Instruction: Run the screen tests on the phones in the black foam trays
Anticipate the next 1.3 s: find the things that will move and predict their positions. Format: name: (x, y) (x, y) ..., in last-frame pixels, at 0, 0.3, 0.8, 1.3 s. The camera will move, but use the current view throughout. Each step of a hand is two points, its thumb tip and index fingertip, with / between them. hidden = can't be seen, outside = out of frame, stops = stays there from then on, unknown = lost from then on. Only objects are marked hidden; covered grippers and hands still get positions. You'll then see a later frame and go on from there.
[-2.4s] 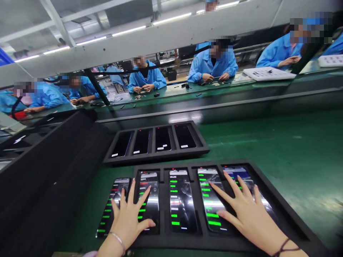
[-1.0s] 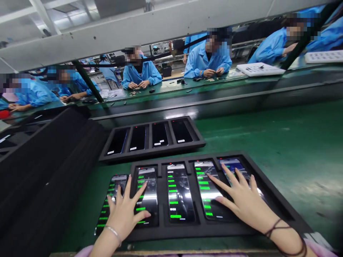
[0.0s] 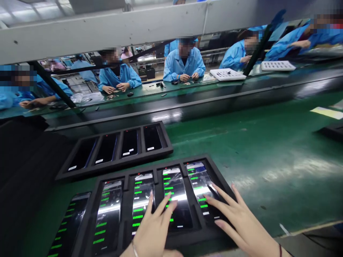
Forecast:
left hand: (182, 249)/(179, 198) (184, 234)/(171, 186) outside/(170, 201) (181, 245)/(174, 201)
right hand: (215, 217)/(205, 198) (213, 216)/(205, 194) (222, 231)/(211, 206) (224, 217)/(212, 199)

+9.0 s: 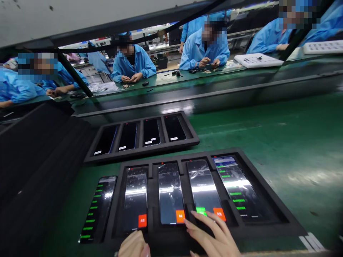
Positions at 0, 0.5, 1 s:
right hand: (194, 246)/(188, 233) (163, 241)/(164, 223) (166, 243)/(164, 227)

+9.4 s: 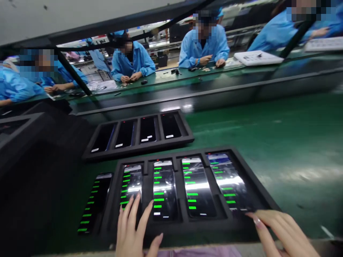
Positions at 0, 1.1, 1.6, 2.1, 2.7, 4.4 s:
left hand: (152, 224)/(151, 203) (119, 225)/(122, 215) unknown
right hand: (259, 221)/(252, 220) (187, 203)/(183, 187) (218, 225)/(208, 209) (206, 207)/(201, 189) (170, 213)/(165, 190) (211, 156)/(211, 146)

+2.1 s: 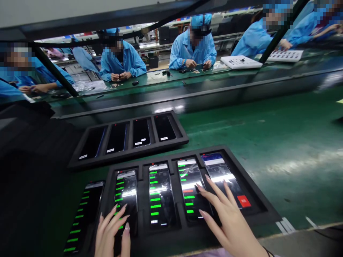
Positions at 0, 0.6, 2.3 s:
left hand: (126, 225)/(129, 218) (116, 230)/(120, 220) (117, 188)/(118, 170)
right hand: (204, 209)/(199, 192) (168, 220)/(162, 196) (206, 157)/(205, 146)

